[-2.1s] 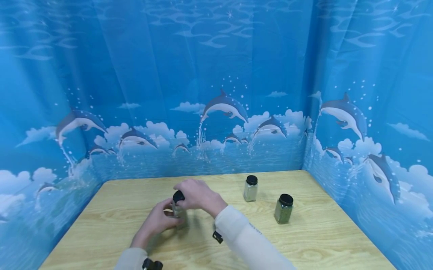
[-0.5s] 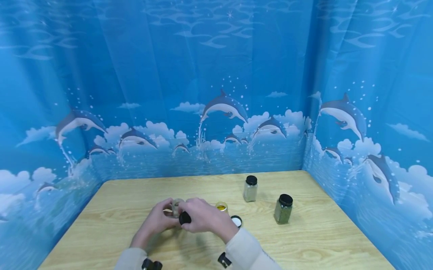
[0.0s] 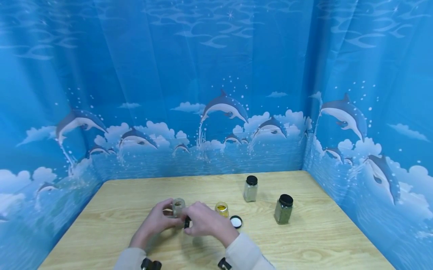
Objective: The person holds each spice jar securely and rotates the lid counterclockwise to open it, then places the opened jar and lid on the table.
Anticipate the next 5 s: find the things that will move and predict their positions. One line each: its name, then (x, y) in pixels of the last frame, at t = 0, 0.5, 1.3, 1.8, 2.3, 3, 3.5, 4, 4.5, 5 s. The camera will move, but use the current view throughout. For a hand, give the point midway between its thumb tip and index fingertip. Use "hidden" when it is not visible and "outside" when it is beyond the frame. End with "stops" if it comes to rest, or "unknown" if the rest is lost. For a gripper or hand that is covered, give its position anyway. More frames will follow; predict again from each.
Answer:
black jar lid with white lining: (187, 222) (187, 233) (188, 236) stops
left hand: (181, 215) (182, 214) (182, 213) (181, 213) (181, 213) (171, 194) (189, 187) (220, 189) (249, 191) (252, 187)
right hand: (182, 228) (186, 235) (184, 237) (187, 241) (185, 241) (183, 209) (206, 194) (234, 184) (254, 176) (259, 172)

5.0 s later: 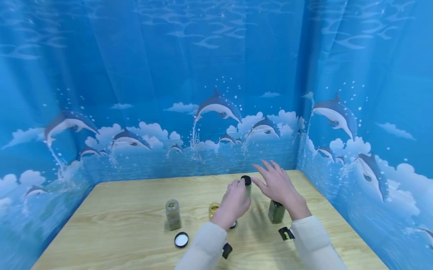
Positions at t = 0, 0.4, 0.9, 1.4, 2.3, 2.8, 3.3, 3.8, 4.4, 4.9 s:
glass jar of pale spice: (247, 191) (247, 191) (246, 192) (246, 192) (254, 207) (253, 213) (255, 212) (253, 215) (250, 214) (249, 214)
black jar lid with white lining: (246, 180) (246, 180) (246, 181) (246, 181) (254, 195) (255, 200) (255, 201) (253, 204) stops
left hand: (246, 187) (243, 183) (243, 185) (244, 187) (250, 203) (250, 209) stops
right hand: (253, 172) (253, 172) (252, 171) (251, 172) (250, 179) (254, 184) (256, 189) (254, 200) (250, 205) (250, 204)

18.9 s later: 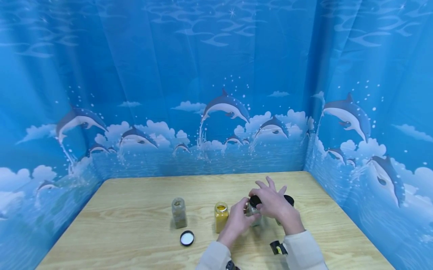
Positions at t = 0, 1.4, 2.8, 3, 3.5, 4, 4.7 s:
black jar lid with white lining: (255, 201) (256, 200) (265, 199) (259, 208) (251, 235) (250, 238) (250, 239)
left hand: (258, 209) (258, 210) (247, 187) (241, 183) (236, 183) (235, 184) (239, 185)
right hand: (254, 202) (254, 201) (260, 202) (255, 211) (253, 239) (254, 244) (253, 245)

